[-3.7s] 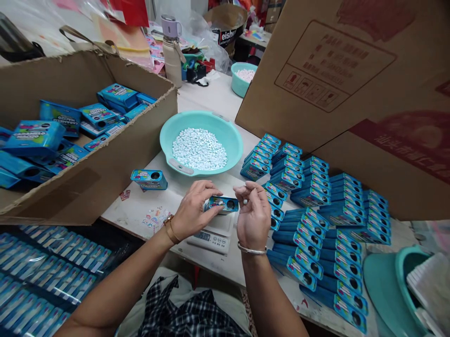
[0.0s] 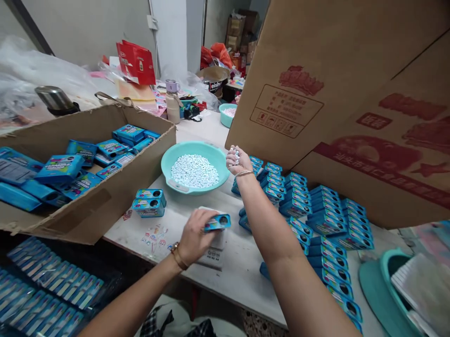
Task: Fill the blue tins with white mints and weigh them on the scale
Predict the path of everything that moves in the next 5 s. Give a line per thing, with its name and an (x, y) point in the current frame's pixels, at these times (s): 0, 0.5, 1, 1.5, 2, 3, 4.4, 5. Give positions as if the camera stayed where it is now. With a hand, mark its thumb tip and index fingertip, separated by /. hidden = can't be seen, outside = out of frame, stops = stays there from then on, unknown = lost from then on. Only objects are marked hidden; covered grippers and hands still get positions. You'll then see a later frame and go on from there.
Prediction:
handful of white mints: (233, 155) (252, 192) (249, 204) (234, 205) (233, 206) (233, 205) (241, 204) (253, 207)
left hand: (220, 229)/(222, 216) (216, 227)/(206, 189) (220, 227)/(217, 194) (225, 226)/(224, 213) (225, 225)/(224, 214) (222, 226)/(220, 207) (214, 208)/(215, 207) (223, 218)/(222, 221)
right hand: (234, 147)/(235, 148) (253, 178)/(253, 181) (254, 189)/(252, 193) (242, 189)/(237, 194) (241, 189)/(236, 194) (241, 187)/(236, 194) (249, 189)/(245, 194) (259, 192)/(257, 198)

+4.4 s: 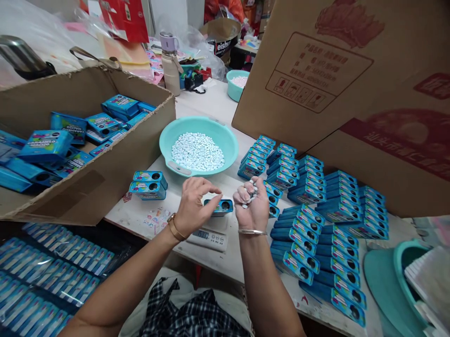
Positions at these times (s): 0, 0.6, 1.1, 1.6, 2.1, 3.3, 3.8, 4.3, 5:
blue mint tin: (221, 207) (227, 206) (218, 207) (218, 207) (218, 207) (218, 207) (161, 210) (143, 201) (143, 201)
blue mint tin: (273, 211) (273, 211) (273, 211) (273, 211) (273, 211) (273, 211) (273, 211) (273, 211) (271, 225)
handful of white mints: (250, 192) (264, 196) (264, 196) (259, 195) (244, 194) (272, 195) (276, 201) (307, 209) (332, 222)
left hand: (219, 195)/(220, 195) (228, 206)/(228, 208) (190, 196)/(191, 197) (195, 206)/(198, 204) (239, 206)/(238, 209) (213, 203)/(212, 189) (161, 214)/(168, 203) (190, 215)/(184, 189) (258, 223)/(273, 217)
right hand: (261, 174)/(256, 181) (274, 178)/(270, 186) (271, 179)/(267, 187) (269, 177)/(263, 183) (257, 176)/(249, 182) (281, 181)/(278, 186) (284, 187)/(282, 193) (318, 196)/(317, 202) (343, 209)/(346, 216)

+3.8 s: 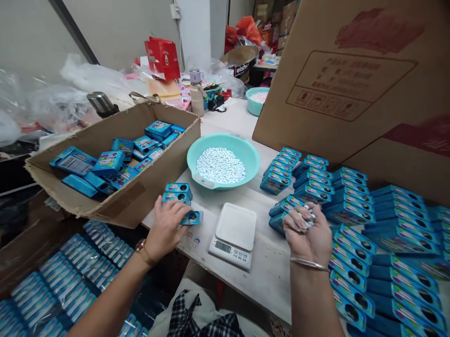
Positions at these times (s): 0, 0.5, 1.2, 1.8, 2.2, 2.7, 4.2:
blue mint tin: (189, 218) (173, 208) stops
blue mint tin: (277, 223) (277, 223) (293, 240) (248, 216) (246, 217) (244, 216) (248, 216)
handful of white mints: (305, 217) (345, 228) (382, 247) (313, 214) (293, 212) (294, 214) (279, 204)
left hand: (189, 222)/(195, 212) (215, 225)/(209, 200) (286, 240)/(303, 235) (249, 223)/(252, 211) (244, 226)/(246, 204) (235, 220)/(224, 186) (255, 227)/(252, 208)
right hand: (314, 201)/(312, 208) (359, 214)/(358, 221) (397, 232)/(401, 240) (324, 203)/(321, 205) (298, 198)/(294, 199) (296, 204)/(297, 199) (288, 184)/(282, 194)

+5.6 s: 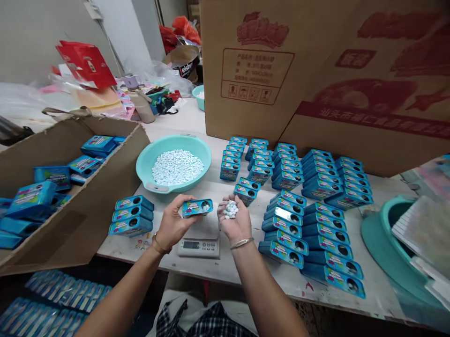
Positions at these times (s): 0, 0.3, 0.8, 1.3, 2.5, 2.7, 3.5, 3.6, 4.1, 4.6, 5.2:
blue mint tin: (198, 208) (197, 214) (197, 214) (197, 214) (204, 212) (205, 212) (129, 240) (131, 238) (122, 241) stops
blue mint tin: (245, 193) (245, 193) (245, 193) (245, 193) (245, 193) (245, 193) (245, 193) (245, 193) (244, 194) (226, 208) (184, 219)
handful of white mints: (231, 209) (238, 206) (236, 200) (227, 198) (223, 199) (238, 198) (239, 211) (248, 213) (294, 218) (310, 223) (248, 209)
left hand: (203, 213)/(197, 200) (190, 221)/(176, 196) (142, 227)/(140, 217) (166, 224)/(161, 209) (210, 204)/(210, 206) (203, 207)/(204, 206) (119, 255)/(129, 231) (124, 252)/(126, 228) (243, 212)/(234, 181) (224, 214)/(219, 201) (162, 228)/(134, 202)
right hand: (232, 196)/(232, 197) (238, 191)/(239, 195) (236, 184)/(238, 190) (228, 178)/(227, 187) (224, 182)/(226, 191) (238, 181)/(240, 188) (235, 198)/(244, 200) (245, 197)/(253, 200) (296, 202)/(301, 209) (307, 204)/(313, 210) (250, 192)/(254, 199)

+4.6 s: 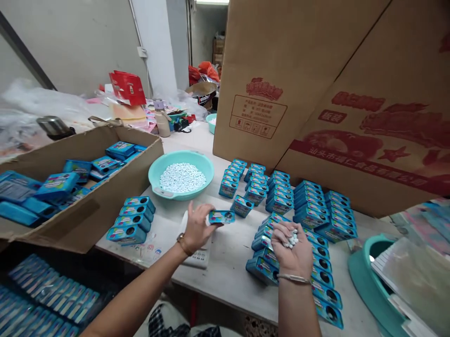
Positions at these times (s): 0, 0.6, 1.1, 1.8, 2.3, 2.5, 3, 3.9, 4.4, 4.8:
blue mint tin: (221, 218) (185, 219) (184, 213) (195, 217) (197, 217) (196, 216) (188, 215) (192, 218) (132, 255) (125, 247)
handful of white mints: (290, 240) (240, 220) (228, 209) (218, 204) (205, 202) (204, 202) (231, 202) (228, 206) (236, 215) (235, 219)
left hand: (219, 223)/(215, 210) (166, 223)/(148, 198) (176, 222)/(176, 201) (202, 227)/(202, 207) (203, 223)/(202, 211) (202, 224)/(201, 213) (183, 221)/(180, 197) (193, 225)/(195, 208) (121, 261)/(136, 244) (124, 252)/(118, 230)
right hand: (288, 222)/(294, 229) (243, 206)/(245, 212) (233, 195)/(231, 200) (223, 188)/(219, 194) (211, 184)/(209, 195) (209, 186)/(208, 196) (234, 187)/(234, 195) (233, 190)/(232, 198) (238, 198)/(239, 206) (238, 201)/(239, 209)

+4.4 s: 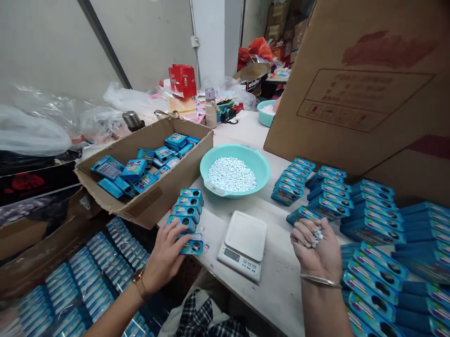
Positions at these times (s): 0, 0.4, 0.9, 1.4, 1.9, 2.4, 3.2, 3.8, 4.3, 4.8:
blue mint tin: (191, 246) (183, 235) (190, 219) stops
blue mint tin: (300, 216) (300, 216) (300, 216) (313, 223) (252, 225) (247, 222) (248, 224) (268, 201) (273, 205) (280, 214)
handful of white mints: (316, 237) (315, 242) (404, 271) (436, 297) (344, 248) (300, 218) (288, 218) (281, 228) stops
left hand: (182, 249)/(195, 236) (182, 237)/(178, 218) (218, 237)/(193, 210) (313, 229)/(323, 218) (255, 236)/(246, 200) (217, 225)/(211, 208) (245, 228)/(247, 216) (284, 220)/(290, 225) (281, 215)/(293, 220) (271, 210)/(288, 211)
right hand: (321, 215)/(321, 225) (322, 220)/(320, 230) (419, 247)/(418, 261) (449, 271)/outside (348, 225)/(350, 236) (304, 203)/(303, 209) (295, 201)/(291, 209) (285, 211)/(287, 211) stops

